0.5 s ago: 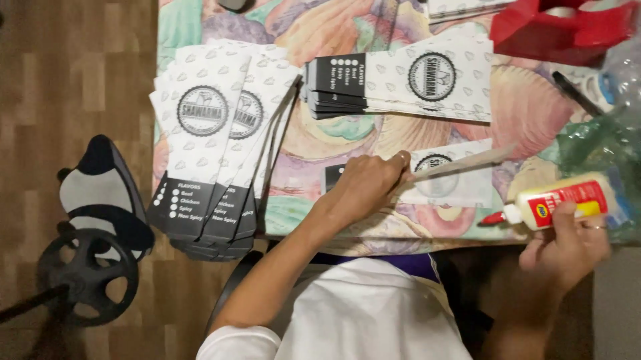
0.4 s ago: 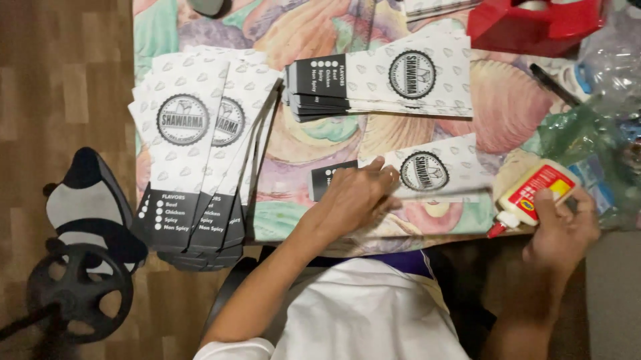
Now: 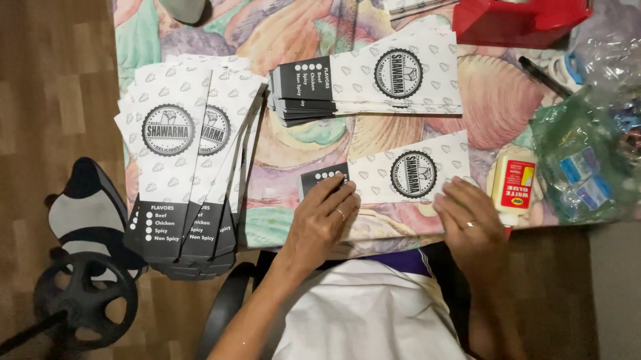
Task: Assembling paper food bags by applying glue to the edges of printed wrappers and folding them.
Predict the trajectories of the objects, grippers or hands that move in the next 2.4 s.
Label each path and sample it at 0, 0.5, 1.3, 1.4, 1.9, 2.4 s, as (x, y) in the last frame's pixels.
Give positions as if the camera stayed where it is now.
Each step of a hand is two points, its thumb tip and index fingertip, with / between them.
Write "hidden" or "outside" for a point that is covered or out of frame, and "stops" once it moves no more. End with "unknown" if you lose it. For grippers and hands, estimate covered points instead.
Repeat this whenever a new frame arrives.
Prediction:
folded shawarma paper wrapper: (389, 176) (391, 172) (391, 174) (390, 174) (386, 176) (385, 235)
left hand: (360, 202)/(359, 200) (358, 199)/(358, 199) (323, 221)/(326, 204) (323, 216)/(313, 206) (399, 223)/(379, 160) (362, 254)/(367, 231)
right hand: (432, 205)/(433, 198) (430, 197)/(429, 193) (433, 230)/(460, 194) (432, 221)/(458, 193) (427, 170)/(453, 132) (438, 110)/(442, 80)

